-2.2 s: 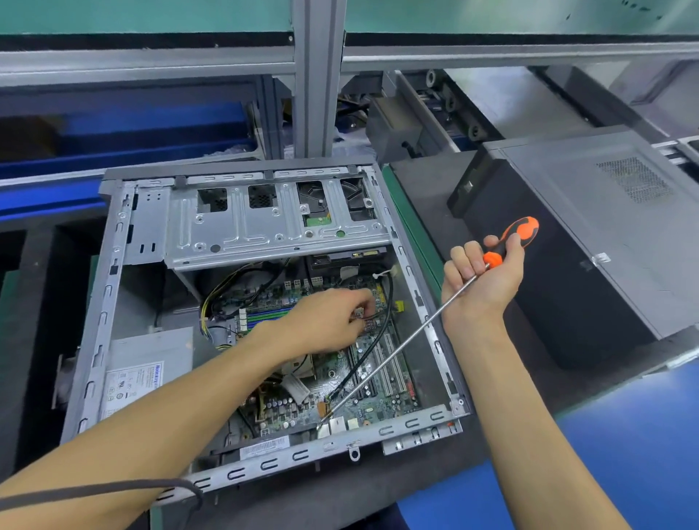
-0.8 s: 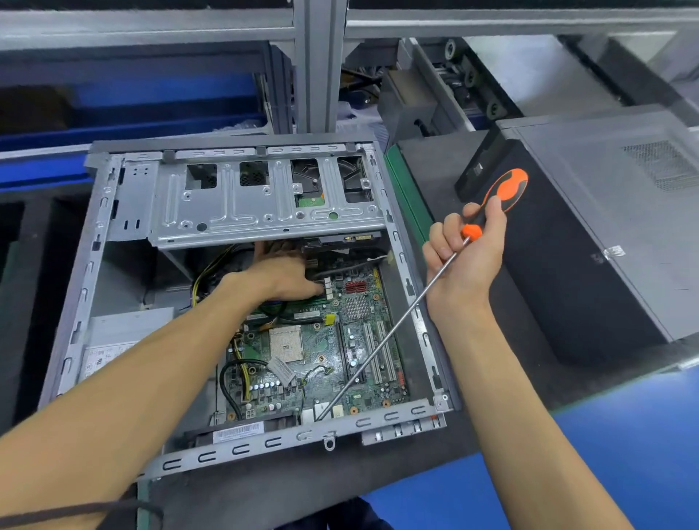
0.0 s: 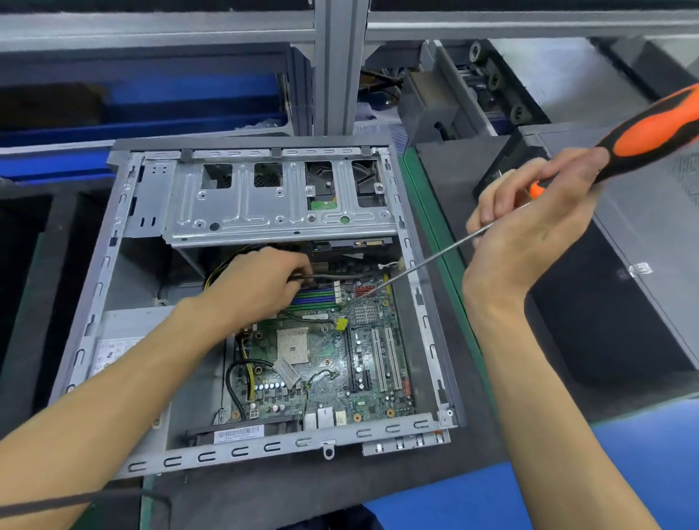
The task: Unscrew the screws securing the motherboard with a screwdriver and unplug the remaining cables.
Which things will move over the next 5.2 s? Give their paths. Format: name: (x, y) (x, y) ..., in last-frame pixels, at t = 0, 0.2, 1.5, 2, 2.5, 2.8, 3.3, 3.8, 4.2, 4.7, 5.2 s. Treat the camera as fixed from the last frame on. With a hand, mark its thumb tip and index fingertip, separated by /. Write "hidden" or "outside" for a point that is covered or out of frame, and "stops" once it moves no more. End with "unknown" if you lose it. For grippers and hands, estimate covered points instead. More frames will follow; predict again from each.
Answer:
long thin screwdriver with orange and black handle: (538, 191) (486, 190) (426, 205) (380, 192) (365, 200) (354, 205) (370, 196) (358, 217) (353, 215) (362, 195) (357, 214)
black cable with orange connector: (322, 278) (319, 281) (317, 287) (322, 280) (319, 296) stops
left hand: (298, 277)/(311, 274) (294, 286)/(304, 287) (296, 289)/(304, 288) (298, 297)/(308, 296) (376, 98)/(383, 32) (414, 116)/(373, 103) (388, 122)/(447, 117) (437, 93)/(328, 93) (431, 94)/(340, 85) (406, 96)/(391, 84) (472, 80)/(322, 106)
right hand: (584, 147)/(536, 179) (518, 148)/(492, 169) (449, 159)/(433, 172) (358, 160)/(355, 187) (335, 174)/(348, 215) (315, 201)/(328, 208) (353, 199)/(349, 194) (364, 303)/(388, 316) (338, 360)/(343, 331) (291, 363)/(303, 353) (321, 305)/(365, 298)

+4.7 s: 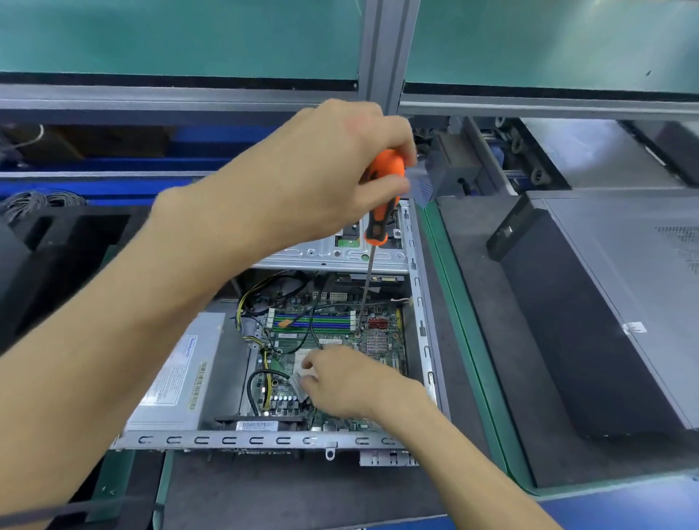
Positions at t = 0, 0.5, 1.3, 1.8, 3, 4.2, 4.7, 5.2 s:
long thin screwdriver with orange and black handle: (376, 239) (370, 253) (385, 244) (392, 233) (364, 260) (490, 169) (505, 182) (393, 185)
black cable with orange connector: (325, 314) (325, 314) (325, 314) (325, 314) hidden (370, 331) (371, 321) (344, 306)
black cable with yellow connector: (360, 337) (360, 337) (360, 337) (360, 337) (360, 337) (360, 337) (339, 357) (323, 373)
left hand: (411, 175)/(402, 165) (454, 170)/(352, 180) (429, 204)/(411, 177) (349, 243)/(339, 275) (330, 307)/(344, 302) (342, 328)/(360, 320) (377, 310)/(369, 341) (321, 347)/(316, 341)
right hand: (306, 376)/(316, 370) (337, 325)/(375, 324) (361, 277)/(388, 294) (375, 287)/(388, 290) (351, 301)/(360, 305) (403, 257)/(396, 285) (411, 267)/(403, 292) (388, 265)/(367, 303)

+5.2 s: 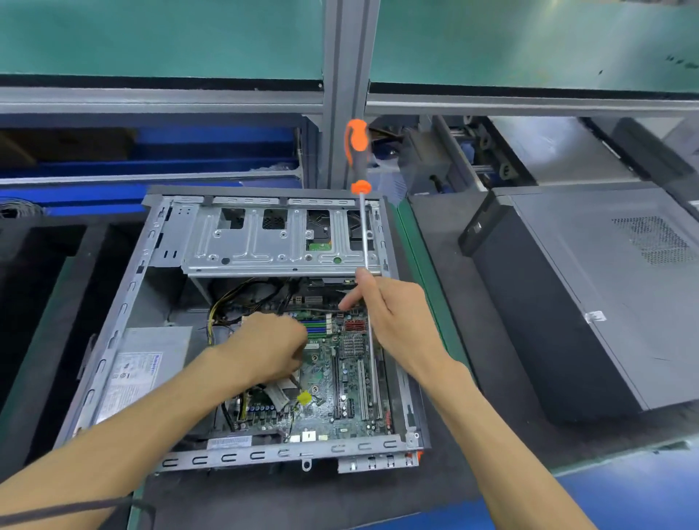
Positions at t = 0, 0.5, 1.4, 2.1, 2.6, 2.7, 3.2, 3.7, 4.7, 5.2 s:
long thin screwdriver with orange and black handle: (362, 188) (454, 242) (380, 260) (433, 216) (413, 77) (333, 72) (127, 116) (334, 115) (410, 172) (408, 173)
black cable with orange connector: (319, 310) (311, 317) (311, 317) (315, 306) (339, 355) stops
black cable with yellow connector: (297, 382) (293, 387) (296, 387) (334, 356) (338, 345) stops
left hand: (298, 353)/(293, 347) (290, 350)/(287, 353) (295, 355)/(295, 353) (338, 355)/(333, 323) (225, 299)/(180, 326) (141, 273)/(112, 314) (30, 391)/(31, 422) (302, 341)/(298, 338) (315, 306)/(300, 306) (327, 303)/(315, 306)
right hand: (360, 269)/(340, 308) (350, 284)/(352, 305) (338, 303)/(355, 314) (338, 282)/(346, 310) (277, 201)/(274, 250) (219, 200)/(217, 251) (36, 258)/(59, 308) (305, 207)/(332, 256) (380, 241)/(386, 286) (379, 240)/(388, 285)

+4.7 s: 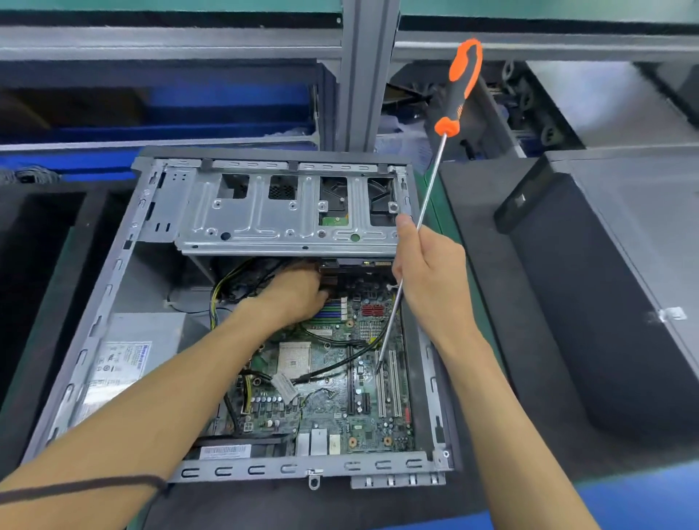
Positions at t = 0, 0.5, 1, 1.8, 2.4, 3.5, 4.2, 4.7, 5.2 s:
long thin screwdriver with orange and black handle: (447, 128) (444, 128) (447, 129) (531, 157) (486, 164) (460, 289) stops
shorter screwdriver with thick orange and black handle: hidden hidden hidden hidden hidden (432, 397) (493, 216) (419, 135) (353, 157)
left hand: (327, 288)/(311, 287) (341, 285)/(327, 286) (346, 269)/(335, 276) (361, 299)/(369, 294) (358, 304)/(378, 284) (369, 328)/(372, 333) (311, 236)/(333, 239) (307, 251)/(321, 234) (315, 258)/(311, 230)
right hand: (406, 215)/(411, 270) (405, 213)/(414, 268) (407, 216)/(411, 275) (472, 218)/(465, 270) (452, 236)/(439, 278) (429, 370)/(452, 394) (516, 225)/(495, 224) (461, 131)/(480, 128) (422, 41)/(379, 81)

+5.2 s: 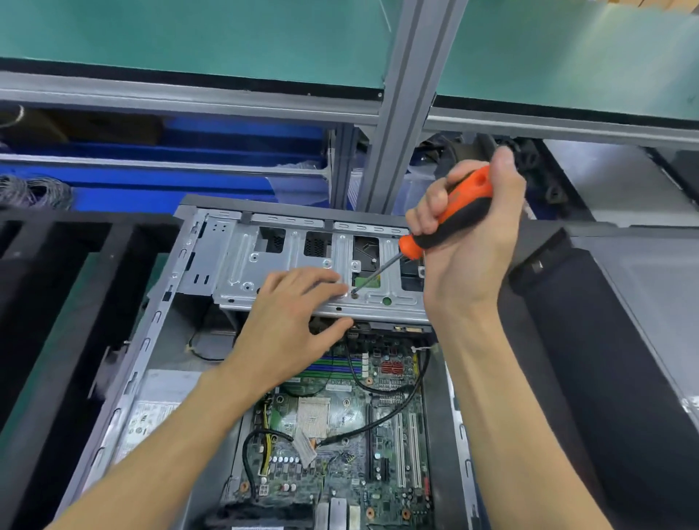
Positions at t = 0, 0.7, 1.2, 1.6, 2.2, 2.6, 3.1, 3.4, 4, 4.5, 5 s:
shorter screwdriver with thick orange and black handle: (413, 247) (367, 243) (376, 247) (373, 244) (395, 225) (395, 206) (380, 246) (380, 251) (391, 240) (424, 202) (482, 213)
left hand: (351, 322)/(346, 291) (353, 317)/(346, 288) (386, 198)/(416, 123) (432, 175)/(406, 173) (442, 220)/(439, 159) (435, 186)/(459, 161) (407, 195)/(445, 144) (439, 210)/(417, 156) (409, 204)/(452, 141) (352, 266)/(367, 260) (355, 288)/(354, 291)
right hand: (490, 157)/(447, 186) (383, 132)/(355, 195) (415, 128)/(382, 201) (364, 267)/(362, 263) (362, 260)/(380, 284) (352, 254)/(376, 280) (354, 264)/(380, 282) (352, 269)/(379, 280) (355, 270)/(378, 278) (387, 222)/(388, 254) (446, 224)/(444, 253)

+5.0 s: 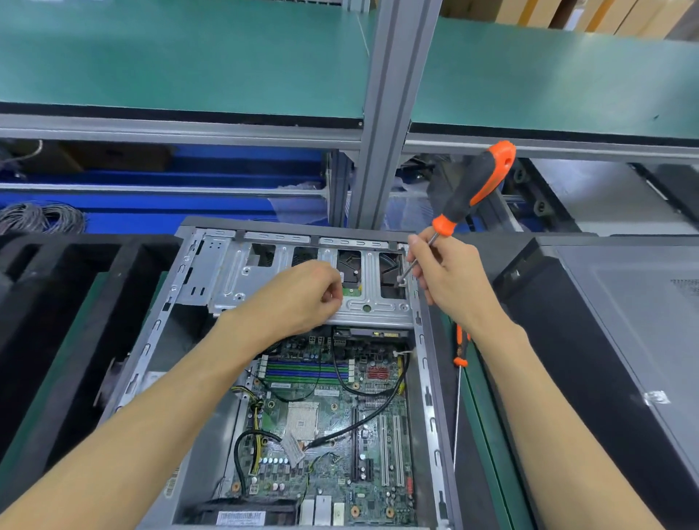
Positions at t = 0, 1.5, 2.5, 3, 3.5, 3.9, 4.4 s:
shorter screwdriver with thick orange and black handle: (443, 225) (424, 226) (424, 234) (435, 199) (422, 214) (417, 213) (432, 235)
left hand: (336, 297)/(335, 299) (346, 302)/(333, 301) (401, 219)/(409, 181) (475, 190)/(437, 166) (466, 197)/(460, 168) (458, 193)/(446, 163) (430, 196)/(475, 160)
right hand: (413, 236)/(412, 262) (401, 232)/(400, 255) (409, 246)/(400, 265) (413, 230)/(426, 211) (409, 229)/(416, 211) (415, 226)/(409, 206) (437, 220)/(423, 206)

